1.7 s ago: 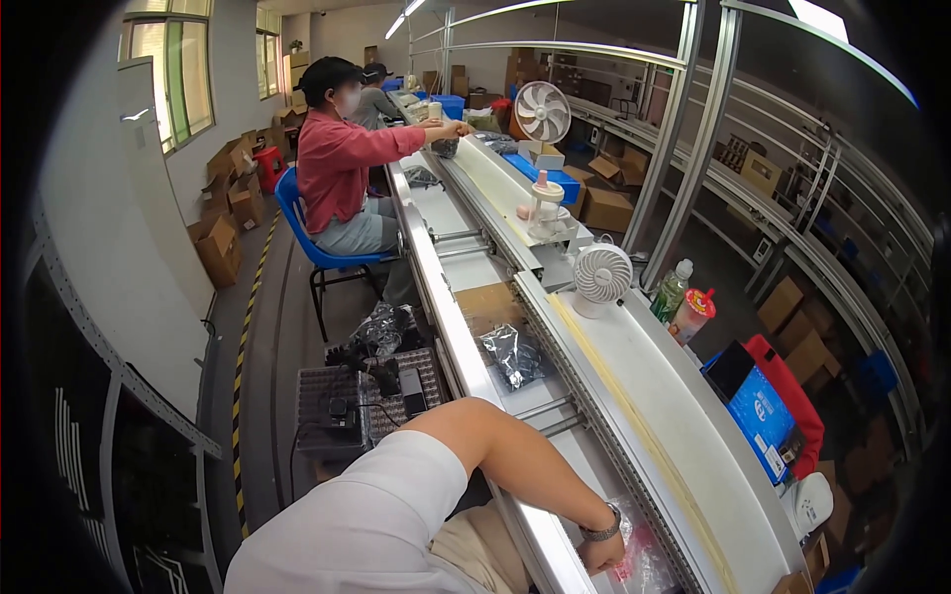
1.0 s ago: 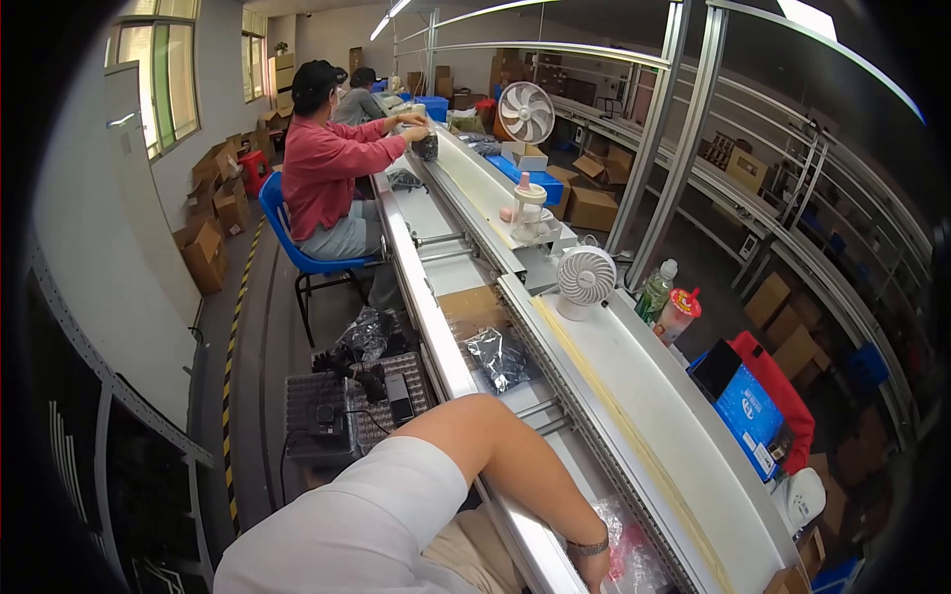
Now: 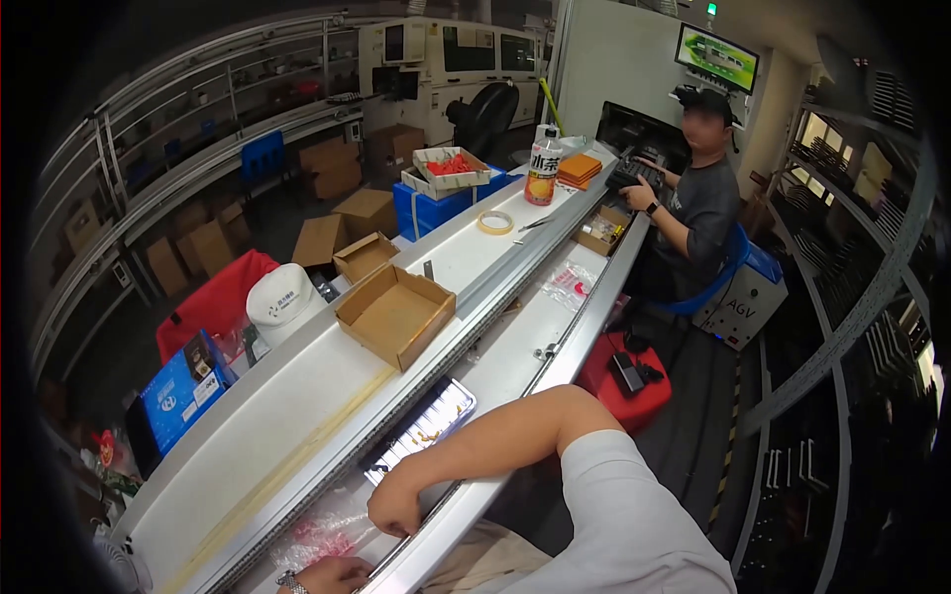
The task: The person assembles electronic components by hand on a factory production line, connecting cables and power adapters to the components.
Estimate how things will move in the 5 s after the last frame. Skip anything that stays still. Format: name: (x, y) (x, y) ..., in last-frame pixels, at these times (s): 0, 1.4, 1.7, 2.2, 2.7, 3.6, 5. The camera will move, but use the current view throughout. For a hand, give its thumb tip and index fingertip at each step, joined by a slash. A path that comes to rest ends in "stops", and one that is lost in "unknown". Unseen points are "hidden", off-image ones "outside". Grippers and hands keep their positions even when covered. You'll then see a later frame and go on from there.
left hand: (366, 584)/(372, 576) outside/(361, 588) outside/(361, 584) outside/(357, 590) (345, 592)/(353, 583) (375, 578)/(371, 580) outside/(361, 590)
right hand: (411, 533)/(408, 533) (410, 543)/(404, 541) (402, 545)/(396, 542) (401, 539)/(398, 536) (405, 539)/(401, 541) (421, 524)/(425, 521) (424, 531)/(412, 537)

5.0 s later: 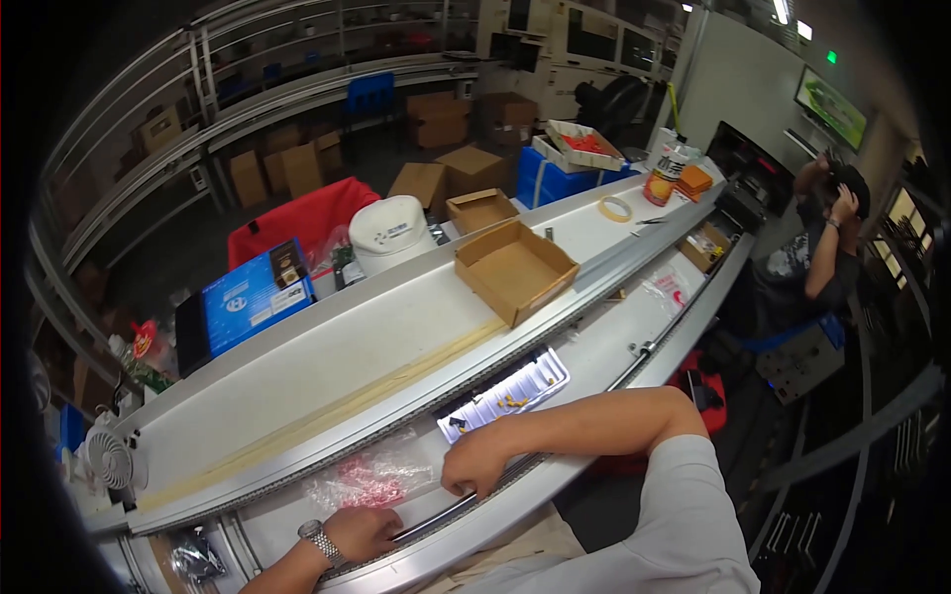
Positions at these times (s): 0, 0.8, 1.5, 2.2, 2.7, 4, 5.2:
left hand: (389, 547)/(393, 536) (397, 548)/(405, 536) (407, 521)/(409, 524) (408, 511)/(420, 509) (391, 544)/(398, 528) (377, 541)/(386, 532) (379, 546)/(391, 538)
right hand: (485, 491)/(469, 495) (492, 495)/(475, 498) (498, 477)/(501, 472) (493, 479)/(486, 478) (483, 492)/(479, 487) (466, 491)/(462, 488) (461, 493)/(458, 499)

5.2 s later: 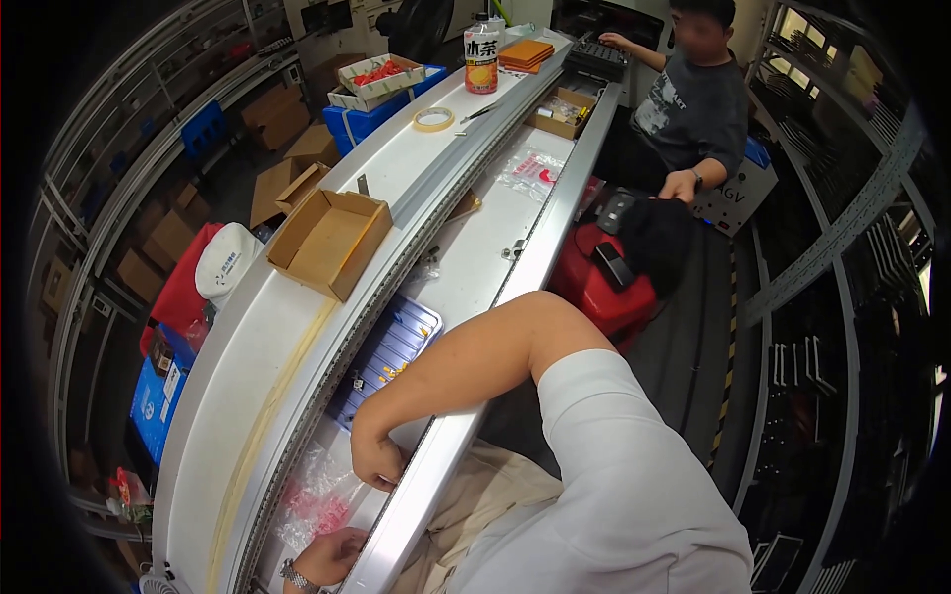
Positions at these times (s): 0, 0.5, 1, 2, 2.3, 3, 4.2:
left hand: (362, 558)/(368, 546) (359, 552)/(365, 539) (356, 559)/(363, 547) (387, 529)/(383, 524) (374, 517)/(379, 516) (369, 543)/(371, 533) (377, 536)/(385, 533)
right hand: (408, 476)/(411, 482) (397, 474)/(399, 480) (401, 474)/(404, 482) (433, 449)/(428, 445) (413, 446)/(414, 440) (414, 478)/(405, 475) (410, 489)/(417, 485)

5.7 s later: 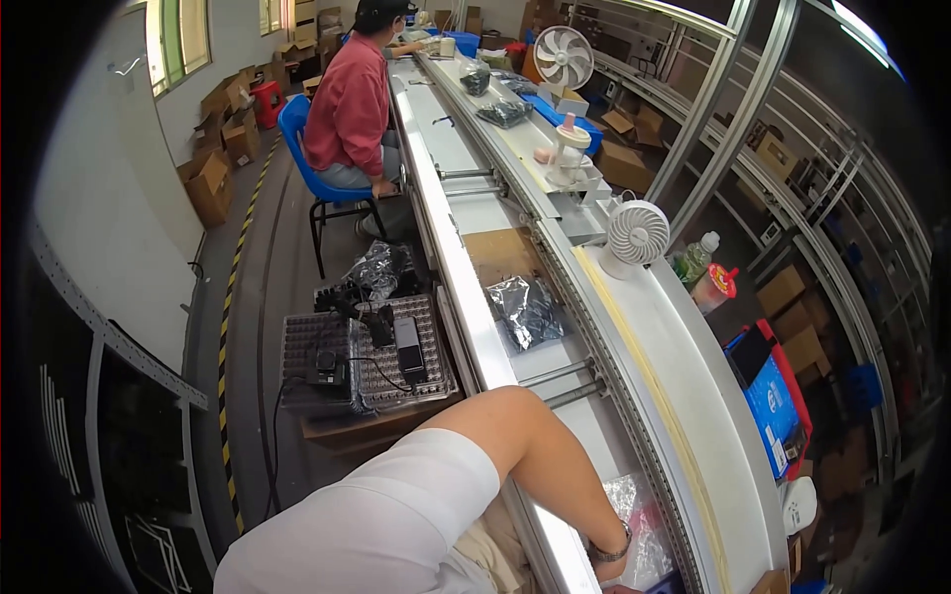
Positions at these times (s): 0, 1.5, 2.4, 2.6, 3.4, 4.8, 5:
left hand: (591, 581)/(587, 567) (563, 564)/(559, 560) (563, 551)/(558, 550) (565, 557)/(559, 555) (575, 589)/(577, 578) stops
right hand: outside (573, 584)/(574, 584) (580, 584)/(579, 585) (572, 585)/(569, 588) outside outside outside

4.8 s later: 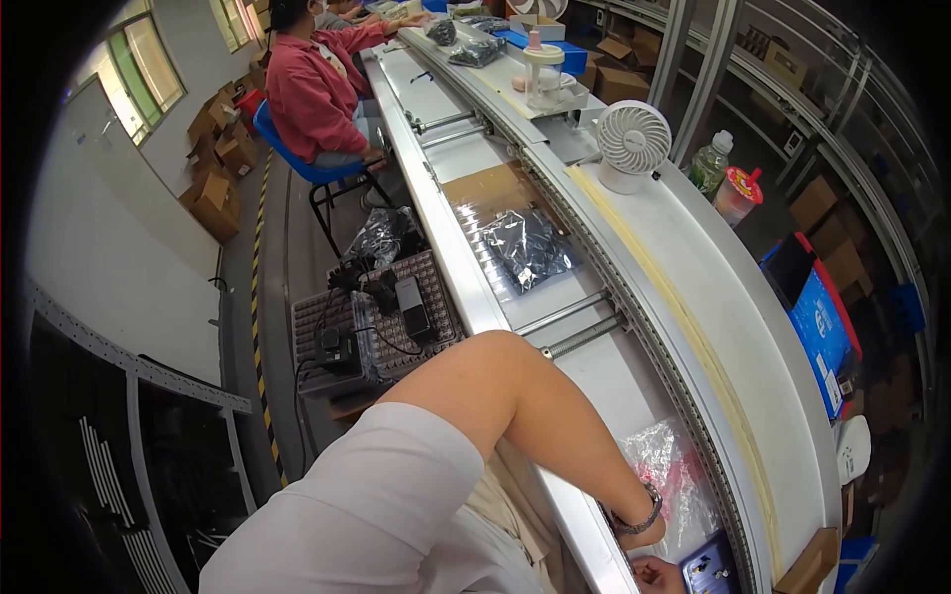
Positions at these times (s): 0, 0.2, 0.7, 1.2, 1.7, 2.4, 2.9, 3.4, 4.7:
left hand: (609, 550)/(618, 536) (611, 549)/(615, 537) (608, 536)/(610, 530) (586, 542)/(591, 531) (586, 520)/(599, 521) (585, 518)/(594, 516) (596, 521)/(596, 520) (615, 536)/(602, 525) (602, 548)/(601, 550)
right hand: (628, 577)/(620, 571) (628, 581)/(619, 577) (631, 564)/(625, 560) (614, 577)/(613, 574) (610, 553)/(601, 558) (608, 555)/(608, 554) (605, 555)/(600, 555) (617, 562)/(622, 556) outside

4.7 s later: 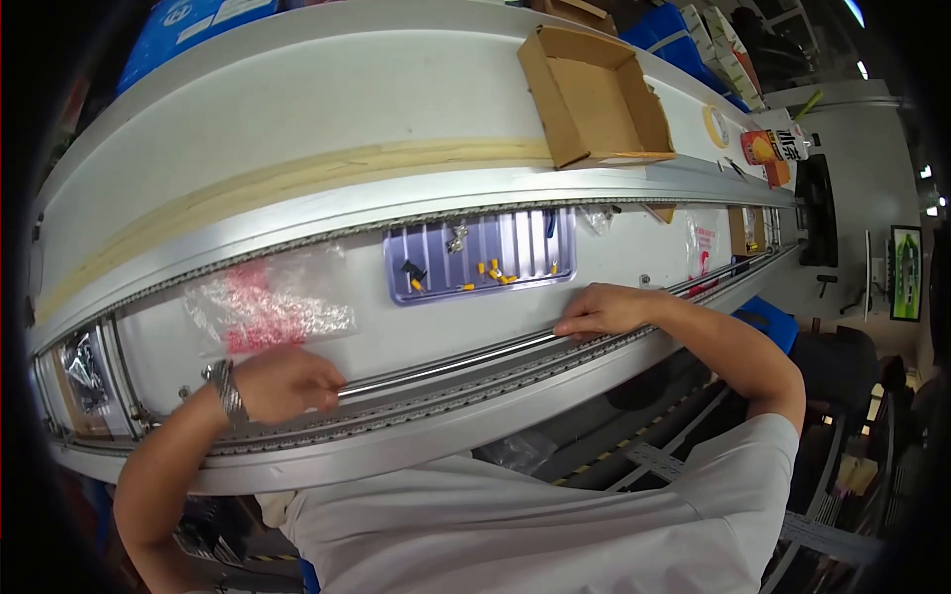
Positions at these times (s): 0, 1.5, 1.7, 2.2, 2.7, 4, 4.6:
left hand: (326, 405)/(337, 397) (360, 376)/(341, 363) (356, 376)/(335, 359) (333, 362)/(326, 353) (338, 348)/(334, 338) (391, 312)/(384, 303) (375, 318)/(369, 311)
right hand: (558, 327)/(583, 340) (526, 326)/(524, 325) (514, 334)/(517, 336) (514, 319)/(510, 315) (446, 350)/(443, 339) (392, 350)/(387, 331) (376, 385)/(378, 374)

